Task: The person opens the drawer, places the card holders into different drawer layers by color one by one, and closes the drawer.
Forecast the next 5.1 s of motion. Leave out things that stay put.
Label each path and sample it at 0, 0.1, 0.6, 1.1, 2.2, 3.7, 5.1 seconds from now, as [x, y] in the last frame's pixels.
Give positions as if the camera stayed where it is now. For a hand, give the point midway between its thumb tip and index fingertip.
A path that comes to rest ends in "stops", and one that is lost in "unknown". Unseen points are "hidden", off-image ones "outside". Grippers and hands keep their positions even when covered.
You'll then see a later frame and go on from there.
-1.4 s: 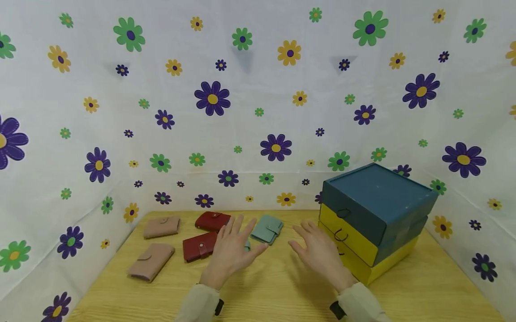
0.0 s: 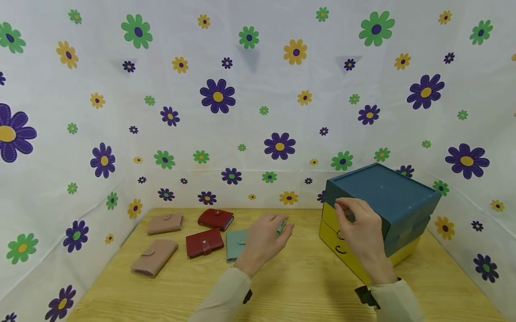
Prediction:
dark teal drawer: [337, 197] [337, 197] [337, 197] [337, 197] [348, 217] [334, 216] [330, 220]
left hand: [282, 218] [284, 217] [296, 213] [312, 211] [326, 220] [291, 225] [263, 225]
right hand: [324, 203] [331, 199] [363, 199] [375, 208] [376, 216] [369, 208] [369, 211]

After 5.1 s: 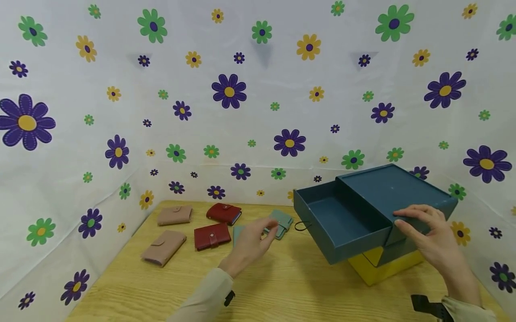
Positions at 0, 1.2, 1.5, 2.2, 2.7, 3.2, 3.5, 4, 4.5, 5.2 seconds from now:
mint green card holder: [238, 235] [250, 240] [251, 239] [252, 236] [253, 234] [253, 237] [254, 238] [250, 231] [253, 219] [268, 202]
left hand: [270, 223] [243, 237] [246, 235] [245, 237] [245, 241] [245, 242] [244, 240] [240, 233] [243, 221] [254, 207]

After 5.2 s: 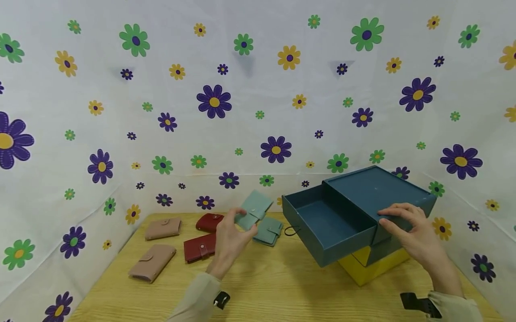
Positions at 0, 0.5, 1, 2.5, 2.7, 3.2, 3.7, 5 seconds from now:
mint green card holder: [254, 209] [264, 203] [279, 203] [288, 201] [290, 201] [296, 198] [304, 203] [315, 207]
left hand: [243, 214] [252, 210] [263, 209] [274, 206] [274, 205] [280, 200] [288, 200] [300, 200]

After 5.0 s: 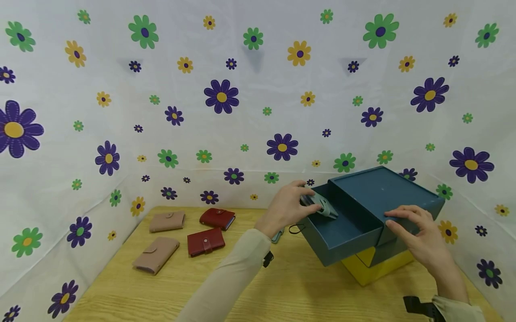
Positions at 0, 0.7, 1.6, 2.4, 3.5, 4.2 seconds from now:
left hand: [306, 198] [296, 194] [270, 199] [266, 218] [265, 237] [258, 237]

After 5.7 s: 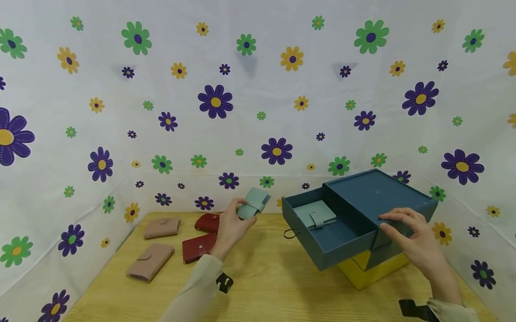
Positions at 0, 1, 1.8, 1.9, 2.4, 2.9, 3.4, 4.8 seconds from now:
mint green card holder: [253, 204] [273, 193] [303, 207] [305, 208] [318, 212] [323, 227] [325, 230] [330, 236]
left hand: [244, 206] [263, 195] [290, 212] [292, 213] [302, 216] [310, 221] [318, 222] [306, 211]

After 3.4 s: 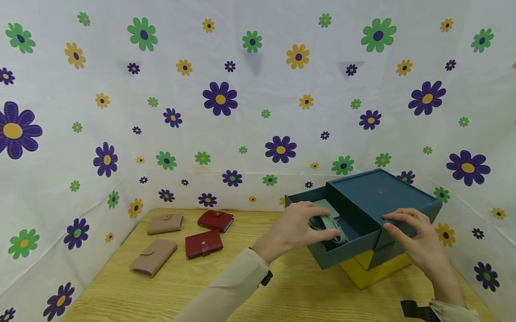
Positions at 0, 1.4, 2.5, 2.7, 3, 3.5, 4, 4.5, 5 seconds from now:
dark teal drawer: [332, 245] [332, 245] [332, 245] [328, 226] [329, 226] [329, 224] [332, 225] [333, 225] [341, 223]
left hand: [321, 220] [309, 210] [292, 228] [292, 229] [293, 229] [293, 228] [296, 229] [300, 228] [309, 221]

